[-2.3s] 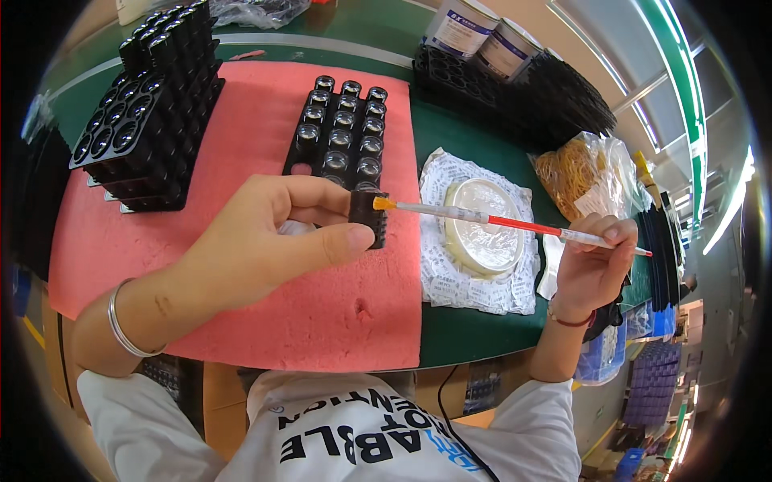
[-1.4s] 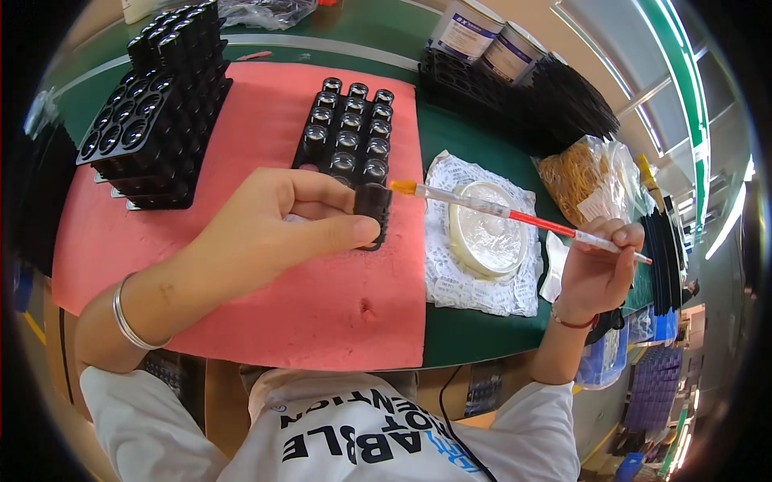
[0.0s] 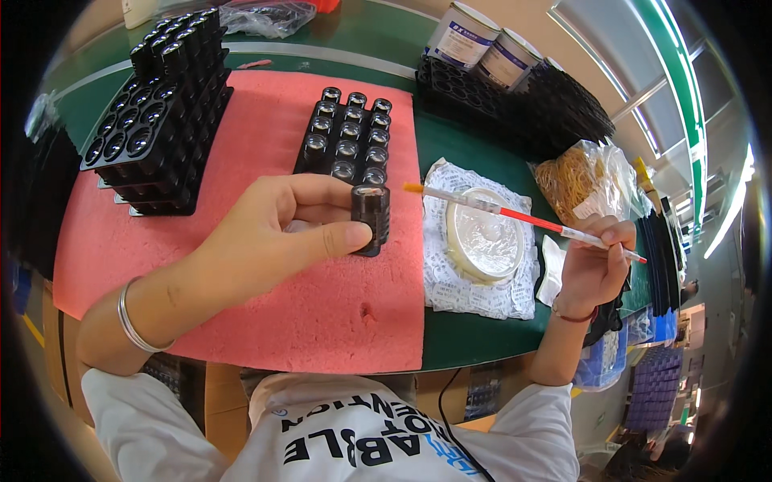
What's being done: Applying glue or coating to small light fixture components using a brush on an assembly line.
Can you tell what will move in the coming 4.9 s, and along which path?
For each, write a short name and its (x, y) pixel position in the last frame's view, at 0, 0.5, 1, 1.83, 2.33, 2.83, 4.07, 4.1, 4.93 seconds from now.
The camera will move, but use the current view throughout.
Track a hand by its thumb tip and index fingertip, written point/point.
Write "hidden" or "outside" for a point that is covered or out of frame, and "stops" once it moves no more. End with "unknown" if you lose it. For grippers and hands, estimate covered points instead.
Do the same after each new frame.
red and clear paintbrush: (525, 218) (543, 200) (542, 193) (561, 184) (566, 196) (571, 199) (555, 187) stops
black cylindrical lens component: (370, 213) (115, 32) (149, 64) hidden hidden hidden hidden hidden hidden
left hand: (363, 235)/(372, 206) (119, 47)/(113, 36) (151, 72)/(124, 79) (337, 322)/(305, 336) outside outside outside outside outside
right hand: (621, 248)/(604, 239) (629, 242)/(616, 233) (627, 235)/(613, 224) (615, 218)/(603, 208) (596, 211)/(588, 204) (590, 206)/(581, 204) (612, 227)/(602, 216) (613, 227)/(603, 217) (606, 218)/(595, 208)

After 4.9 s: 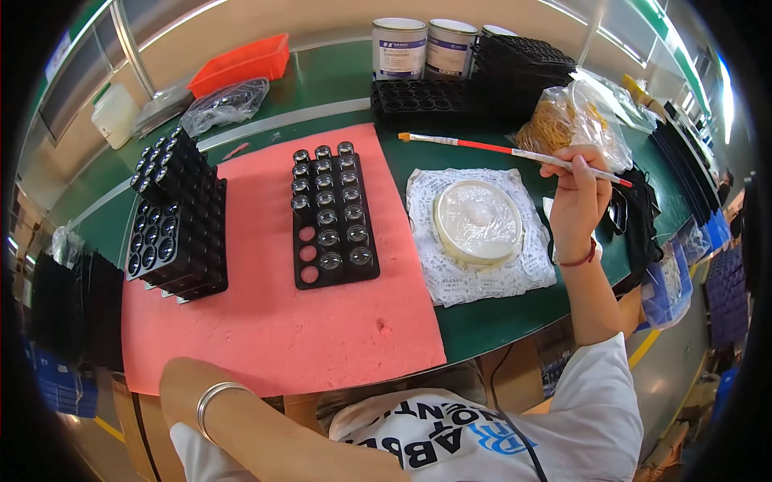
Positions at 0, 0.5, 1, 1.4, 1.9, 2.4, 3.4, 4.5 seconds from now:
red and clear paintbrush: (514, 152) (519, 150) (518, 149) (543, 150) (559, 212) (555, 212) (528, 195) (481, 245)
black cylindrical lens component: (330, 264) (330, 264) (330, 264) (327, 267) (335, 293) (347, 296) (336, 284) (343, 283)
left hand: outside outside (335, 294)/(310, 281) (325, 284)/(306, 263) (328, 302)/(327, 275) (329, 315)/(343, 279) (346, 310)/(333, 278) (359, 310)/(340, 295)
right hand: (581, 159)/(565, 155) (578, 154)/(562, 155) (590, 159)/(573, 153) (642, 174)/(614, 154) (654, 216)/(612, 207) (647, 200)/(607, 202) (594, 135)/(582, 152) (593, 191)/(567, 205)

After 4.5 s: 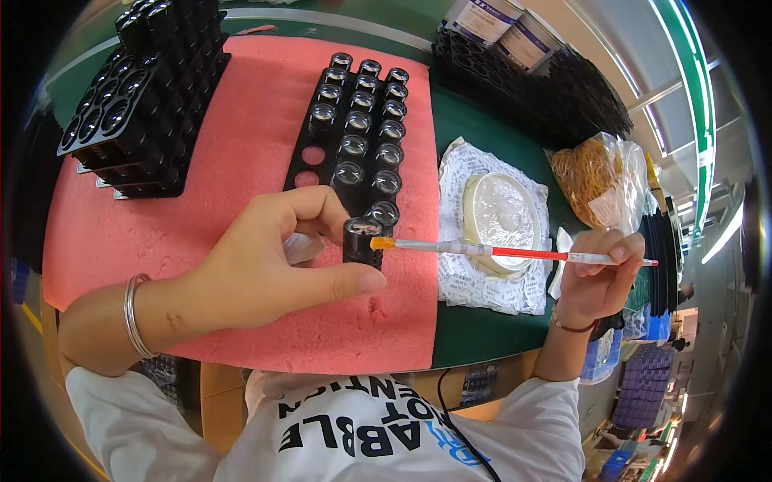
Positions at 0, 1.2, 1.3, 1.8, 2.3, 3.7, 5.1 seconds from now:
red and clear paintbrush: (514, 253) (515, 260) (516, 255) (525, 251) (558, 227) (590, 210) (585, 238)
black cylindrical lens component: (363, 243) (364, 242) (364, 240) (373, 253) (360, 263) hidden hidden
black cylindrical lens component: (349, 178) (349, 178) (349, 178) (349, 178) (349, 178) (349, 178) (338, 229)
left hand: (371, 287)/(344, 255) (370, 283)/(353, 248) (371, 281)/(354, 247) (361, 287)/(376, 245) (337, 308)/(335, 245) (331, 204)/(324, 171) (319, 257)/(335, 214)
right hand: (644, 260)/(616, 258) (648, 268)/(618, 263) (647, 269)/(617, 262) (650, 255)/(621, 251) (662, 247)/(644, 249) (670, 293)/(649, 261) (674, 246)/(649, 250)

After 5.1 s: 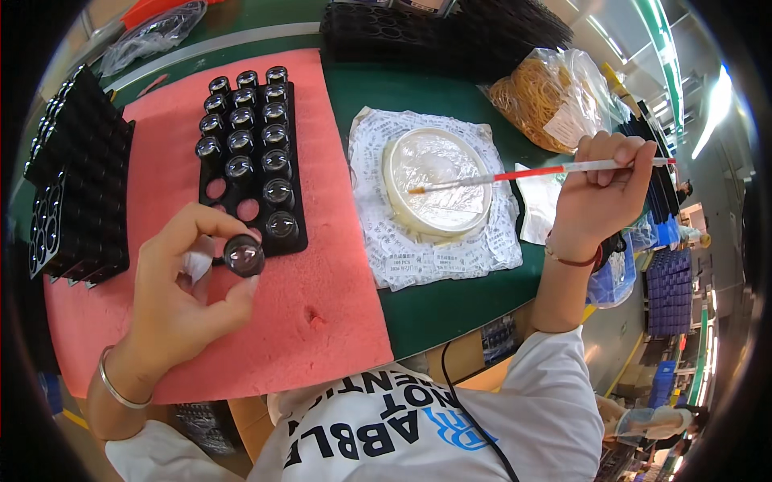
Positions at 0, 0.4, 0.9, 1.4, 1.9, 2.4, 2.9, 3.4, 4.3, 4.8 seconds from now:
red and clear paintbrush: (539, 171) (482, 186) (447, 203) (446, 195) (458, 185) (457, 202) (442, 204) (449, 202) (504, 149) (502, 139)
black cylindrical lens component: (244, 255) (247, 230) (253, 237) (262, 243) (271, 250) (256, 246) (257, 245) (268, 248) (48, 170) (57, 155)
left hand: (240, 285)/(237, 241) (256, 263)/(254, 231) (264, 275)/(262, 244) (268, 283)/(269, 245) (268, 289)/(278, 240) (267, 286)/(263, 249) (265, 282)/(269, 247) (263, 286)/(280, 240) (57, 194)/(32, 168) (57, 169)/(41, 171)
right hand: (653, 152)/(623, 165) (649, 182)/(616, 184) (626, 199)/(581, 191) (606, 173)/(569, 175) (613, 159)/(574, 164) (623, 192)/(589, 179) (604, 203)/(571, 184) (602, 188)/(571, 178) (631, 176)/(613, 171) (631, 173)/(613, 171)

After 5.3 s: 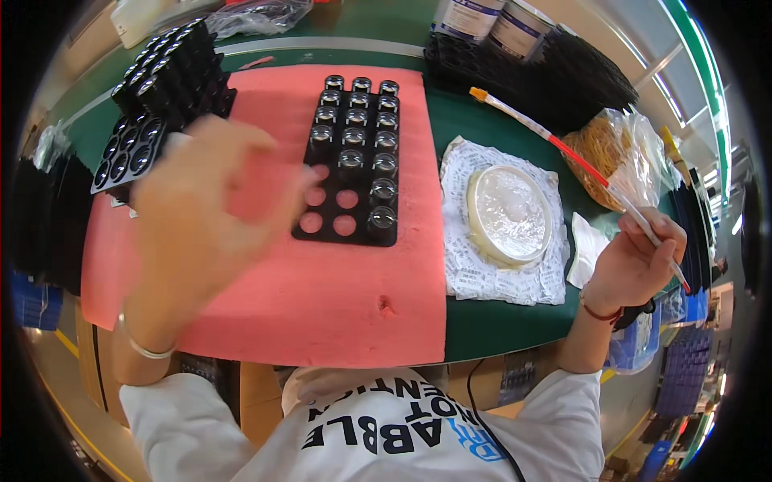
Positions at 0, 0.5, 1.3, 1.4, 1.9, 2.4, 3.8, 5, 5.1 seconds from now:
red and clear paintbrush: (585, 166) (607, 240) (588, 220) (589, 206) (525, 223) (513, 217) (519, 216) (568, 180) (568, 180)
black cylindrical lens component: (381, 222) (373, 221) (354, 256) (351, 246) (358, 208) (359, 208) (360, 210) (120, 108) (121, 107)
left hand: (289, 171)/(259, 155) (360, 235)/(351, 212) (348, 267)/(348, 231) (345, 262)/(344, 224) (363, 236)/(356, 220) (365, 239)/(358, 222) (366, 242)/(370, 215) (125, 118)/(110, 126) (126, 118)/(109, 129)
right hand: (678, 248)/(659, 219) (688, 299)/(658, 266) (680, 204)/(654, 215) (679, 199)/(659, 207) (659, 226)/(631, 225) (645, 228)/(616, 224) (650, 224)/(619, 220) (671, 221)/(649, 215) (671, 221)/(649, 214)

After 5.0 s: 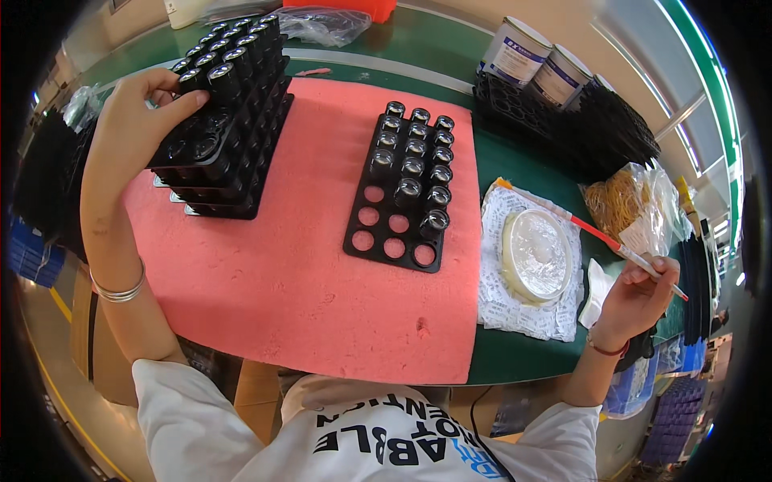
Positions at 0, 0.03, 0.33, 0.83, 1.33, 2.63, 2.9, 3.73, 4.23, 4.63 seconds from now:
red and clear paintbrush: (594, 231) (594, 232) (596, 229) (606, 258) (623, 289) (562, 260) (558, 256) (567, 265) (565, 255) (572, 253)
black cylindrical lens component: (433, 224) (433, 224) (433, 224) (433, 224) (432, 226) (439, 248) (440, 243) stops
left hand: (192, 96)/(172, 101) (192, 97)/(169, 102) (195, 98)/(165, 101) (402, 229)/(384, 200) (414, 239)/(415, 217) (441, 276)/(432, 255) (444, 272)/(434, 252) (442, 271)/(436, 250) (438, 264)/(442, 241) (436, 264)/(443, 242)
right hand: (677, 274)/(658, 267) (677, 273)/(659, 267) (682, 279)/(662, 268) (682, 313)/(660, 289) (685, 325)/(660, 309) (669, 262)/(643, 266) (664, 260)/(638, 263) (674, 278)/(648, 277) (666, 276)/(641, 273) (671, 278)/(651, 273)

